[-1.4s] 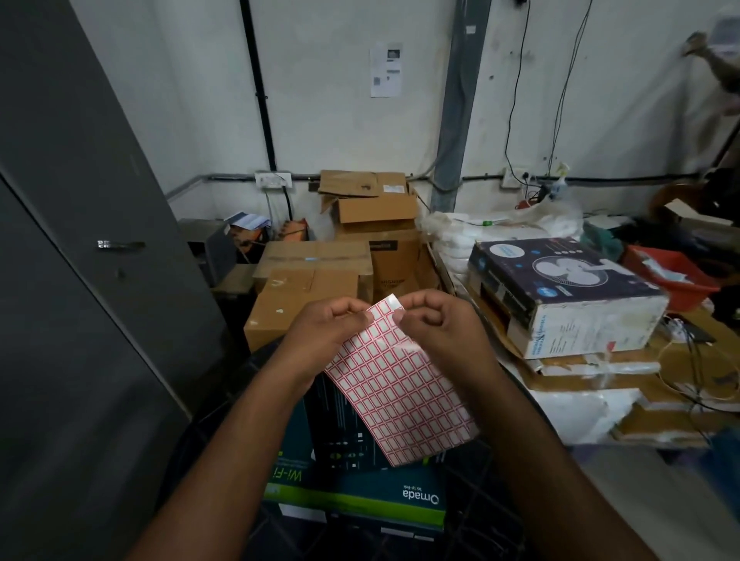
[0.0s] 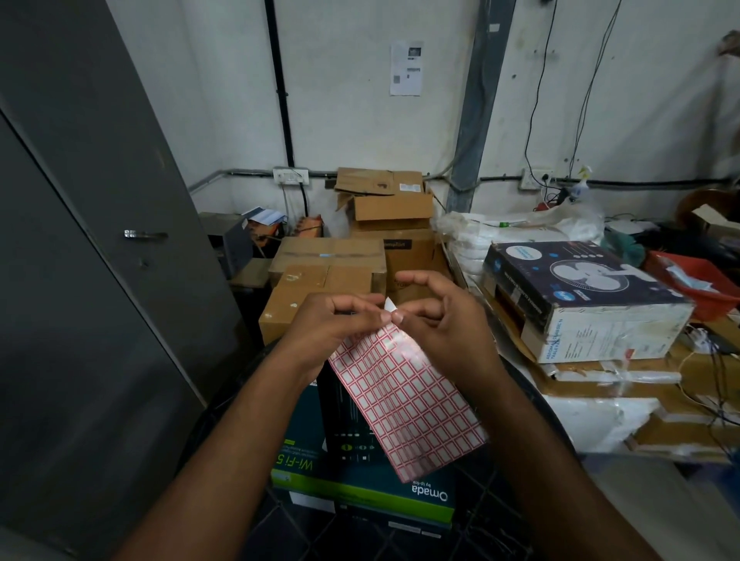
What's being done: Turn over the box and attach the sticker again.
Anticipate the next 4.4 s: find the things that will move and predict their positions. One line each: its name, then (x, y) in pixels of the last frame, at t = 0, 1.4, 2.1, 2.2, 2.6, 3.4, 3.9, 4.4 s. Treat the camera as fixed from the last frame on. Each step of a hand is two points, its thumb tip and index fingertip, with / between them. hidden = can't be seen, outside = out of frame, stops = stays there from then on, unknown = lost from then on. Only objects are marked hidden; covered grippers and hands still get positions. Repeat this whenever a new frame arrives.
sheet of red-and-white stickers: (405, 396) (397, 385) (391, 382) (390, 380) (392, 371) (390, 381) (388, 369) (388, 369)
left hand: (389, 319)/(387, 318) (370, 320)/(377, 315) (383, 326)/(382, 303) (381, 326)/(380, 303) (378, 326)/(378, 303) (373, 317)/(374, 300) stops
right hand: (394, 313)/(400, 273) (396, 319)/(394, 283) (386, 318)/(387, 307) (384, 320)/(382, 309) (385, 322)/(392, 310) (384, 331)/(382, 310) (388, 328)/(387, 323) (387, 325)/(395, 317)

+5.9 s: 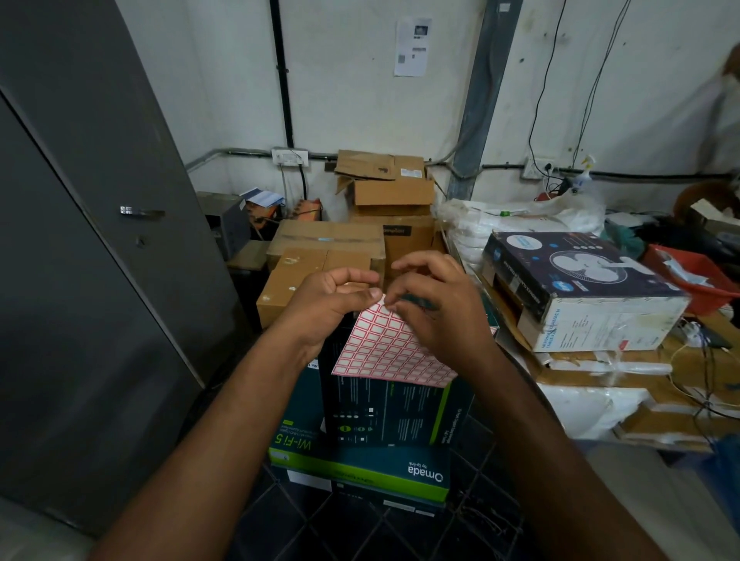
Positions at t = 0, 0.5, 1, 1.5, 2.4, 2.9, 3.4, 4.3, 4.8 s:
sheet of red-and-white stickers: (388, 349) (390, 363) (402, 369) (442, 504) (484, 544) (482, 552) stops
small red-and-white sticker: hidden (393, 303) (427, 295) (480, 445) (486, 451) (488, 455) (416, 286) (463, 290) (487, 288)
teal Omada PoE switch box: (379, 403) (379, 403) (379, 403) (433, 378) (455, 394) (456, 393) (408, 395) (398, 385) (411, 389)
left hand: (380, 295)/(381, 281) (392, 306)/(389, 280) (386, 287)/(386, 276) (413, 326)/(408, 304) (417, 383)/(409, 315) (405, 366)/(408, 315) (395, 340)/(390, 312) (366, 336)/(365, 309) (370, 330)/(372, 311)
right hand: (391, 301)/(390, 298) (401, 296)/(401, 296) (419, 332)/(432, 297) (466, 470)/(481, 452) (512, 524)/(529, 516) (496, 462)/(489, 463) (407, 333)/(417, 291) (451, 345)/(463, 303) (469, 342)/(486, 298)

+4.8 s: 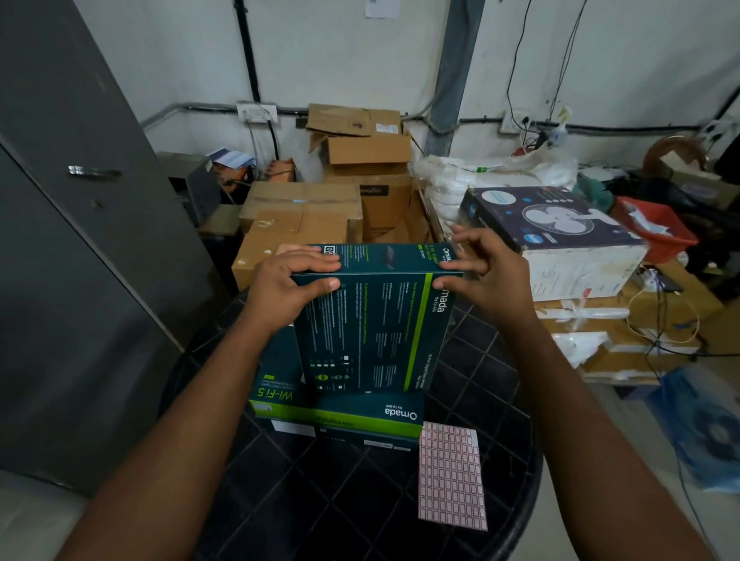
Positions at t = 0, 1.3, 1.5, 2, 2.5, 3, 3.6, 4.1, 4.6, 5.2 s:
small red-and-white sticker: (452, 234) (385, 273) stops
left hand: (339, 280)/(340, 260) (368, 271)/(363, 257) (368, 272)/(363, 257) (369, 273)/(365, 256) (368, 271)/(363, 256) (369, 276)/(365, 259) (367, 276)/(363, 258) (366, 274)/(362, 256) (330, 275)/(330, 251) (303, 273)/(309, 262)
right hand: (435, 287)/(451, 244) (379, 289)/(384, 270) (380, 280)/(385, 266) (384, 263)/(387, 262) (384, 260)/(387, 254) (382, 278)/(385, 267) (390, 275)/(399, 268) (377, 277)/(379, 256) (405, 265)/(407, 248) (437, 277)/(436, 258)

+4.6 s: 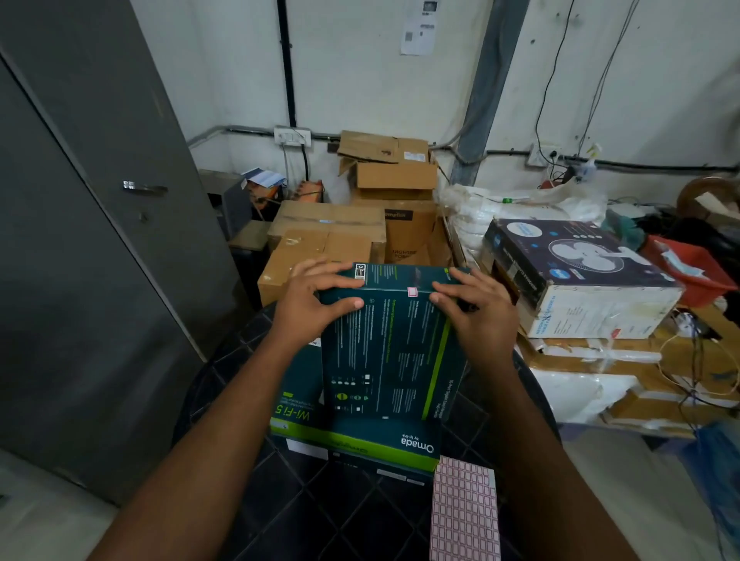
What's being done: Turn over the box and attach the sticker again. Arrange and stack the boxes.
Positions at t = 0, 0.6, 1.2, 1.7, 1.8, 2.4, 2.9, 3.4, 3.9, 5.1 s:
teal Omada PoE switch box: (391, 344) (393, 345) (389, 348) (396, 342) (400, 338) (429, 290) (383, 338) (375, 352) (371, 350) (373, 341)
left hand: (359, 301)/(361, 278) (334, 297)/(341, 287) (292, 310)/(310, 310) (324, 341)/(323, 335) (331, 354)/(331, 334) (399, 309)/(378, 297) (360, 337)/(335, 303) (334, 331)/(310, 273) (352, 303)/(349, 300) (292, 315)/(310, 326)
right hand: (433, 295)/(436, 279) (464, 309)/(463, 291) (495, 325)/(462, 331) (459, 367)/(470, 366) (459, 382)/(468, 370) (447, 390)/(474, 333) (401, 378)/(408, 347) (377, 297)/(376, 292) (356, 301)/(357, 294) (465, 281)/(437, 301)

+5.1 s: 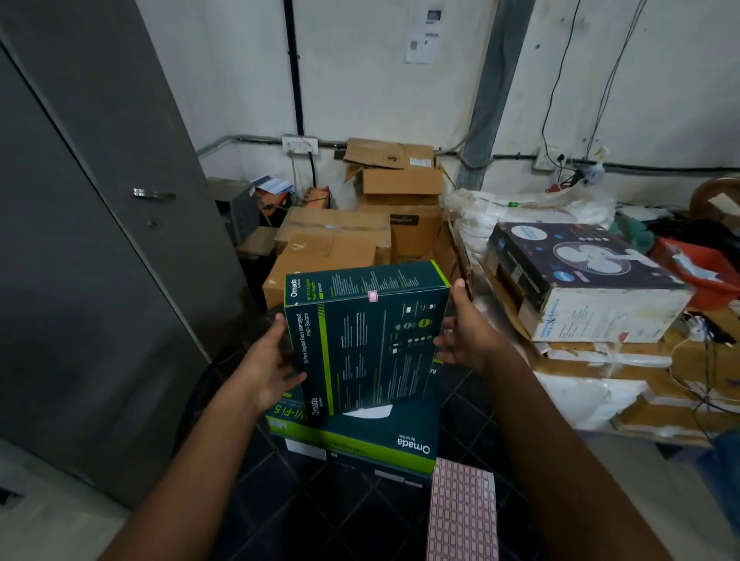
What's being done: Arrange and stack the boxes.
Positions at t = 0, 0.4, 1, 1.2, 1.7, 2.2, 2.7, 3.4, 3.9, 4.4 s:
teal Omada PoE switch box: (368, 341) (377, 346) (475, 349) (511, 362) (503, 381) (501, 390) stops
teal Omada Wi-Fi 5 AC1350 box: (361, 423) (361, 423) (361, 423) (361, 423) (361, 423) (361, 423) (347, 370) (224, 361) (274, 386) (325, 388)
left hand: (287, 315)/(305, 326) (302, 329)/(303, 331) (414, 357)/(418, 348) (463, 371)/(461, 354) (474, 426)/(460, 392) (429, 417)/(434, 404) (293, 417)/(281, 394) (271, 371)/(251, 336) (300, 376)/(276, 334) (381, 394)/(390, 338)
right hand: (457, 281)/(430, 301) (443, 332)/(445, 337) (533, 391)/(529, 379) (565, 407)/(555, 394) (546, 441)/(554, 411) (489, 422)/(484, 417) (416, 434)/(441, 425) (423, 359)/(424, 370) (415, 373)/(419, 382) (419, 414)/(432, 377)

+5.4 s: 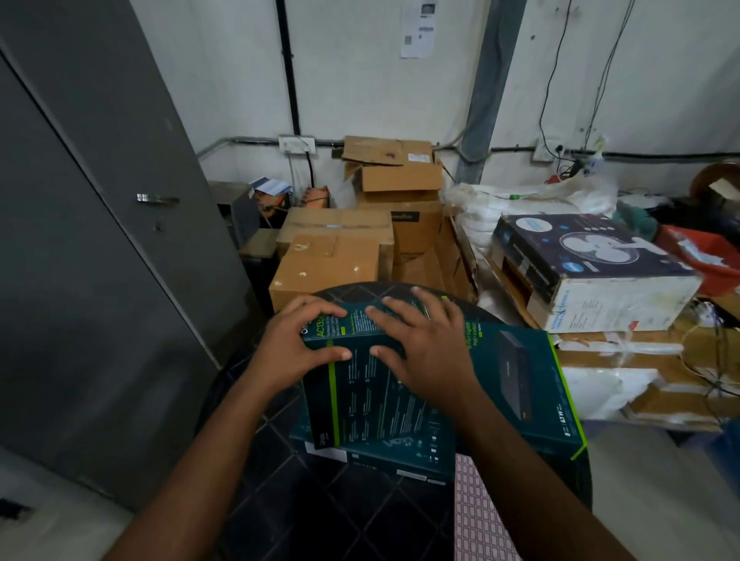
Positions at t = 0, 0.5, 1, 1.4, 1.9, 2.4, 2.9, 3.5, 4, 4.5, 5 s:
teal Omada Wi-Fi 5 AC1350 box: (379, 376) (370, 372) (368, 375) (363, 376) (365, 372) (373, 368) (370, 374) (369, 375) (383, 364) stops
left hand: (352, 354)/(345, 314) (339, 338)/(337, 319) (341, 348)/(334, 321) (323, 349)/(319, 324) (316, 345)/(311, 328) (320, 333)/(322, 322) (354, 325)/(351, 320) (357, 336)/(356, 327) (393, 360)/(391, 320) (416, 384)/(411, 323) (411, 386)/(409, 323)
right hand: (374, 345)/(375, 306) (388, 333)/(389, 313) (355, 340)/(353, 318) (332, 339)/(330, 324) (398, 334)/(403, 312) (440, 334)/(441, 318) (388, 320)/(393, 323) (389, 331)/(393, 327) (484, 422)/(481, 409) (479, 534)/(490, 494) (496, 526)/(537, 502)

